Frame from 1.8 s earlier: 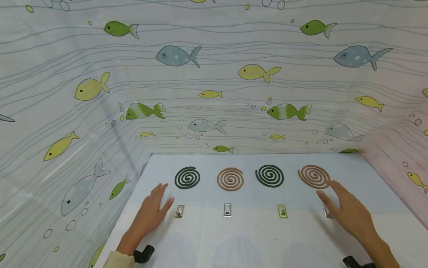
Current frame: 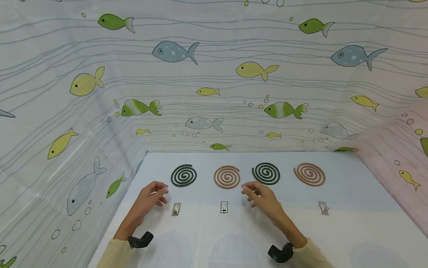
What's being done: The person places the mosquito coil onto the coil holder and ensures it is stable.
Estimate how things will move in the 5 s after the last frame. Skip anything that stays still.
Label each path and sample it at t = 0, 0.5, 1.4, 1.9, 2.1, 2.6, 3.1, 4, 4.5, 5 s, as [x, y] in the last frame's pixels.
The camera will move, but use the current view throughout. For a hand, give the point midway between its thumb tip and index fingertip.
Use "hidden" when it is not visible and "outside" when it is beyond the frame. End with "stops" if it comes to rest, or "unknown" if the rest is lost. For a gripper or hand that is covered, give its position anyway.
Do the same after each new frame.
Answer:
left hand: [162, 188] [162, 186] [163, 181] [163, 179] [162, 178] [163, 178] [164, 177] [167, 177] stops
right hand: [239, 189] [223, 188] [201, 182] [191, 181] [188, 181] [187, 181] [189, 180] [191, 177] [188, 175] [188, 174]

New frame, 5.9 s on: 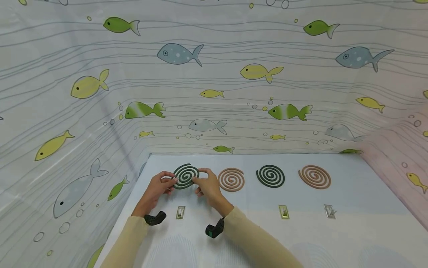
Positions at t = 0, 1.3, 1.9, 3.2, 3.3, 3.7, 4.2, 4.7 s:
dark green spiral mosquito coil: [185, 176] [184, 185] [183, 189] [181, 196] [181, 197] [181, 197] [179, 201] [177, 203]
left hand: [171, 179] [171, 189] [170, 192] [168, 196] [168, 196] [167, 198] [165, 201] [164, 200]
right hand: [191, 174] [189, 181] [187, 186] [184, 196] [185, 196] [184, 196] [182, 200] [180, 205]

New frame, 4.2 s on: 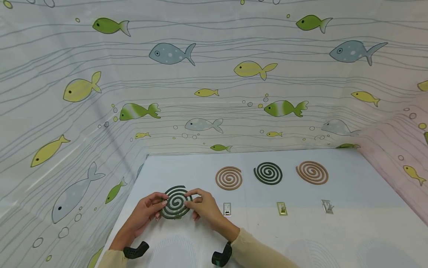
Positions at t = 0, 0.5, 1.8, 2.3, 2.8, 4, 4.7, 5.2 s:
dark green spiral mosquito coil: [176, 202] [174, 204] [175, 212] [174, 212] [173, 215] [176, 213] [175, 214] [171, 216]
left hand: [162, 202] [161, 201] [163, 210] [163, 211] [162, 215] [164, 212] [165, 214] [159, 216]
right hand: [180, 201] [177, 205] [177, 215] [176, 216] [176, 219] [179, 216] [179, 216] [173, 218]

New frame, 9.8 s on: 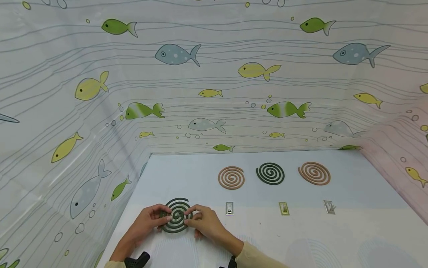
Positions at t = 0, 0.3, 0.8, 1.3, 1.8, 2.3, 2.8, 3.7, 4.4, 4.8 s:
right hand: [179, 219] [177, 218] [176, 217] [176, 216] [177, 216] [179, 216] [180, 216] [181, 212] stops

